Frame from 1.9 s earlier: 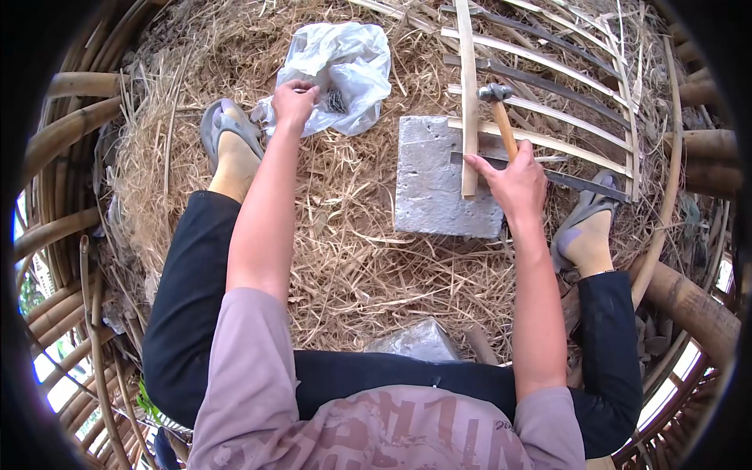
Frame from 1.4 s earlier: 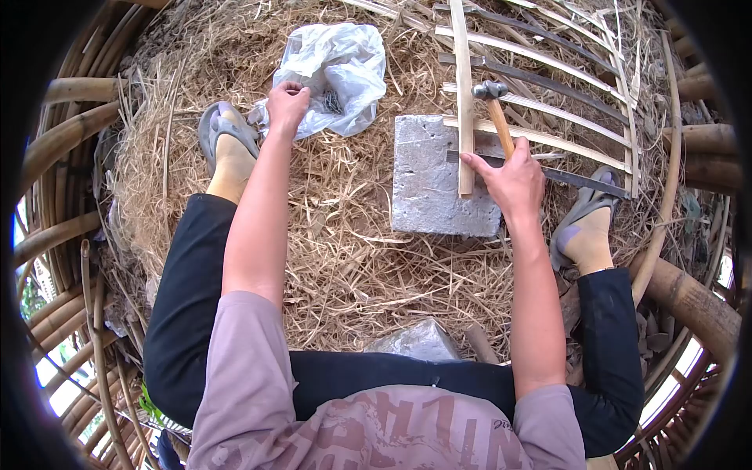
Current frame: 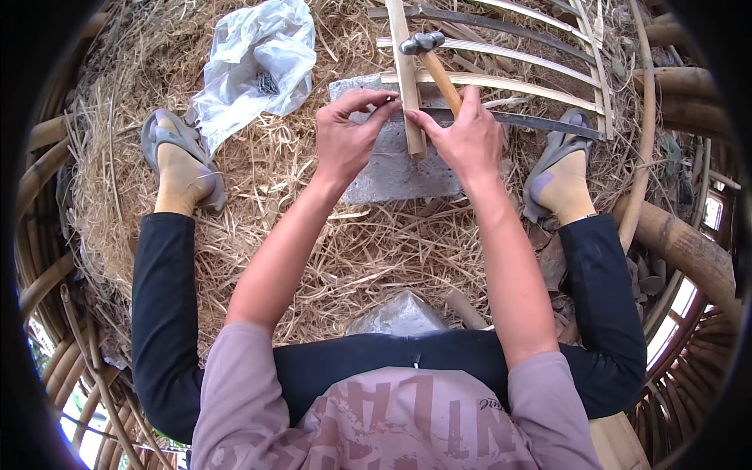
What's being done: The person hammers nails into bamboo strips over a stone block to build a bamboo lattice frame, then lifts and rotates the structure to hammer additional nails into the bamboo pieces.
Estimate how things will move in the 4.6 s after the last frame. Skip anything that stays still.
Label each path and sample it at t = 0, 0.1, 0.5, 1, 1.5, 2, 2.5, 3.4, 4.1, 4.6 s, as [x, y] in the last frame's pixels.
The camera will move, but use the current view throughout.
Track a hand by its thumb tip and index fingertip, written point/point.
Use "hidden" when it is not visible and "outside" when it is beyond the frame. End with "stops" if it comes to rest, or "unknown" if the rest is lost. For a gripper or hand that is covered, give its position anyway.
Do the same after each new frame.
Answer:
ball-peen hammer with wooden handle: [438, 73] [434, 74] [435, 79] [436, 79] [435, 80] [434, 81] [455, 73] [463, 104] [545, 100] [525, 120]
small metal nail: [394, 99] [395, 93] [407, 108] [413, 110] [412, 112] [416, 115] [416, 111] [415, 113] stops
left hand: [393, 106]/[394, 94] [396, 100]/[395, 88] [406, 114]/[406, 106] [410, 115]/[408, 107] [409, 116]/[409, 107] [412, 119]/[410, 113] [408, 117]/[409, 110] [413, 119]/[413, 110] [418, 122]/[412, 113] [416, 122]/[412, 117]
right hand: [408, 116]/[463, 105] [409, 119]/[459, 105] [415, 131]/[460, 107] [415, 132]/[461, 108] unknown

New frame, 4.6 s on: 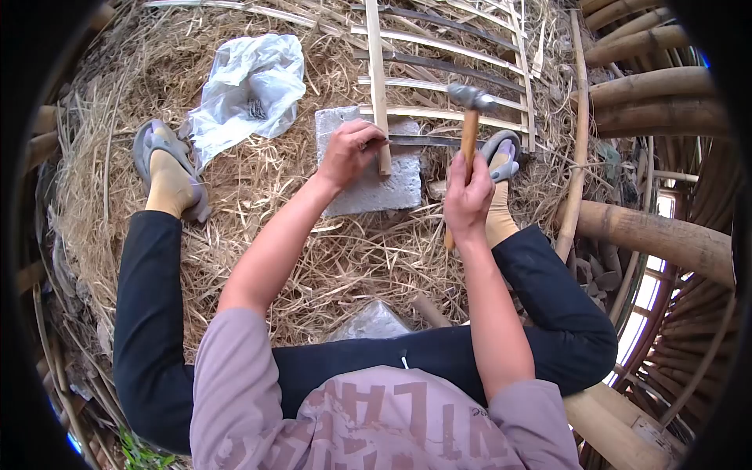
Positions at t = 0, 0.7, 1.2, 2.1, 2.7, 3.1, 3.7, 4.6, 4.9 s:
ball-peen hammer with wooden handle: [469, 134] [419, 168] [417, 167] [416, 172] [415, 174] [420, 173] [421, 175] [434, 190] [405, 177]
right hand: [457, 154]/[455, 163] [419, 192]/[426, 189] [414, 192]/[419, 182] [414, 196]/[419, 184] [411, 198]/[417, 187] [411, 196]/[419, 185] [411, 196]/[419, 189] [412, 202]/[420, 192] [406, 200]/[413, 191]

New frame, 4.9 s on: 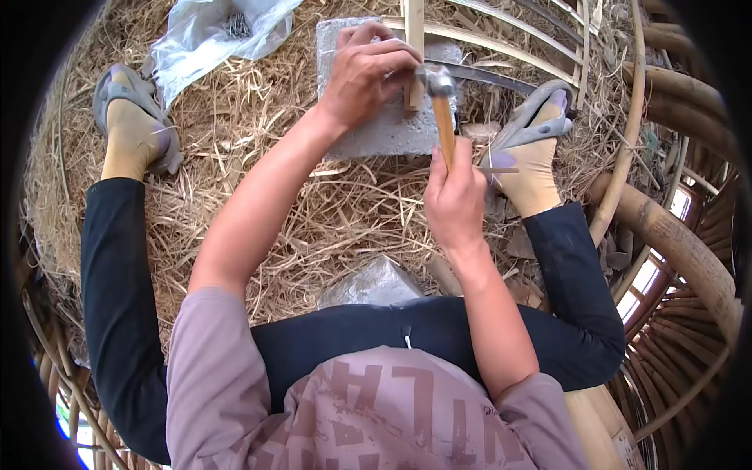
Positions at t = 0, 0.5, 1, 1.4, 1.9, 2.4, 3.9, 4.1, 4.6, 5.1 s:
ball-peen hammer with wooden handle: [443, 119] [476, 138] [460, 117] [500, 107] [490, 106] [466, 116] [455, 121] [460, 115] [469, 136] [463, 127]
left hand: [413, 70]/[416, 64] [409, 73]/[411, 64] [413, 73]/[418, 65] [415, 78]/[417, 63] [421, 77]/[434, 56] [420, 79]/[422, 61] [409, 71]/[406, 64] [411, 72]/[408, 65] [413, 81]/[410, 76] [414, 74]/[411, 70]
right hand: [442, 151]/[452, 140] [445, 157]/[458, 150] [446, 147]/[453, 149] [480, 132]/[476, 144] [474, 131]/[468, 146] [455, 143]/[454, 144] [445, 149]/[456, 147] [444, 145]/[456, 148] [446, 152]/[455, 149] [443, 151]/[451, 150]

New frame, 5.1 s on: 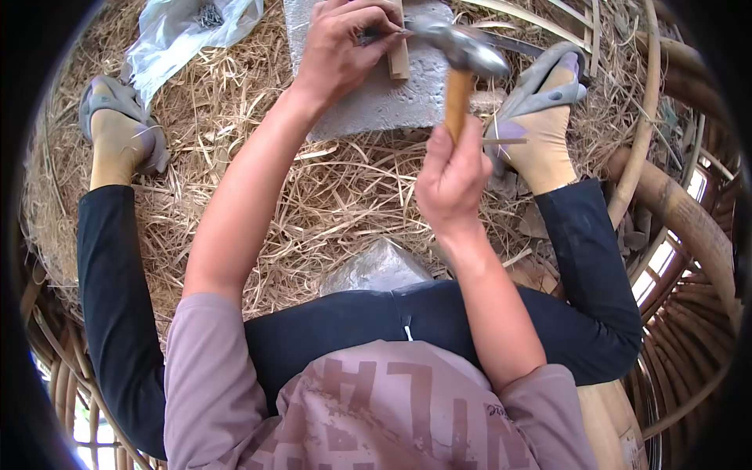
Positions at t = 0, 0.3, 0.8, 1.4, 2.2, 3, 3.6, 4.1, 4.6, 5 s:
ball-peen hammer with wooden handle: [457, 94] [452, 86] [466, 101] [469, 107] [475, 76] [457, 93] [436, 88] [469, 86] [492, 65] [487, 66]
left hand: [397, 40]/[391, 35] [395, 42]/[389, 35] [400, 40]/[390, 36] [395, 38]/[389, 33] [400, 39]/[393, 33] [400, 38]/[391, 34] [398, 37]/[390, 34] [397, 35]/[383, 36] [410, 49]/[344, 13] [415, 55]/[335, 43]
right hand: [434, 124]/[444, 121] [427, 118]/[438, 120] [425, 120]/[441, 116] [433, 122]/[444, 121] [447, 108]/[446, 111] [434, 123]/[436, 123] [423, 122]/[436, 117] [434, 107]/[440, 108] [473, 86]/[469, 102] [471, 90]/[466, 102]

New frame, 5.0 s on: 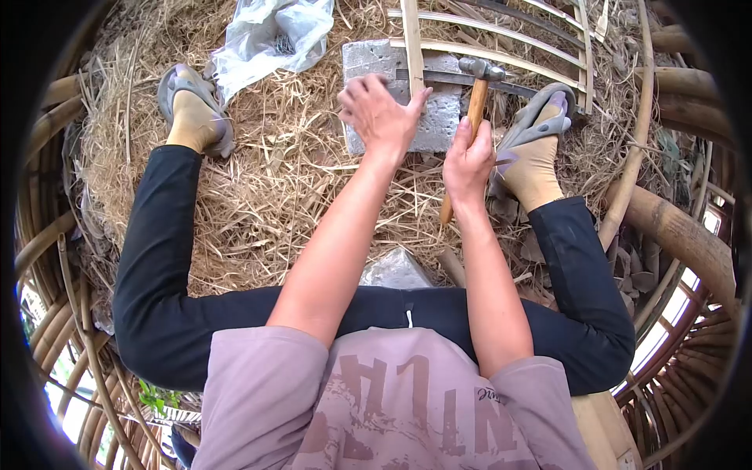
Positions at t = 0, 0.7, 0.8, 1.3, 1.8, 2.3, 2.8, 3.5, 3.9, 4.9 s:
ball-peen hammer with wooden handle: [477, 102] [450, 121] [449, 123] [454, 105] [454, 63] [459, 68] [458, 70] [471, 106] [465, 130] [445, 122]
left hand: [430, 96]/[376, 83] [428, 95]/[333, 78] [427, 98]/[333, 79] [427, 100]/[336, 62] [421, 98]/[427, 62] [417, 85]/[420, 78] [416, 82]/[415, 77] [419, 82]/[417, 80] [425, 94]/[432, 57] unknown
right hand: [465, 119]/[463, 129] [440, 142]/[440, 149] [439, 143]/[439, 150] [428, 124]/[445, 131] [420, 84]/[445, 61] [425, 92]/[446, 69] [424, 94]/[446, 71] [452, 126]/[448, 126] [446, 146]/[446, 151] [431, 141]/[430, 138]

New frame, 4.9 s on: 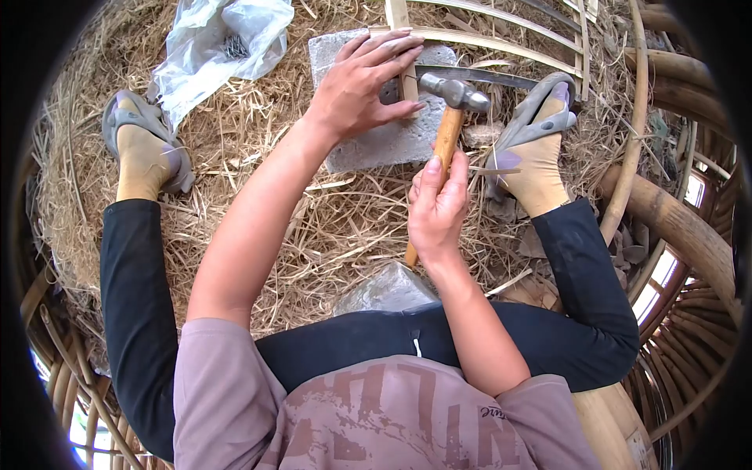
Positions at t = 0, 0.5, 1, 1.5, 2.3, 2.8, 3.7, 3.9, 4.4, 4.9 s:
ball-peen hammer with wooden handle: [447, 133] [455, 145] [457, 148] [452, 149] [435, 129] [462, 152] [466, 154] [458, 151] [456, 139] [445, 127]
right hand: [432, 159]/[428, 152] [428, 168]/[429, 157] [428, 168]/[431, 158] [419, 162]/[426, 154] [416, 156]/[423, 150] [426, 159]/[434, 151] [433, 160]/[443, 151] [415, 150]/[425, 144] [432, 156]/[435, 157] [433, 156]/[445, 150]

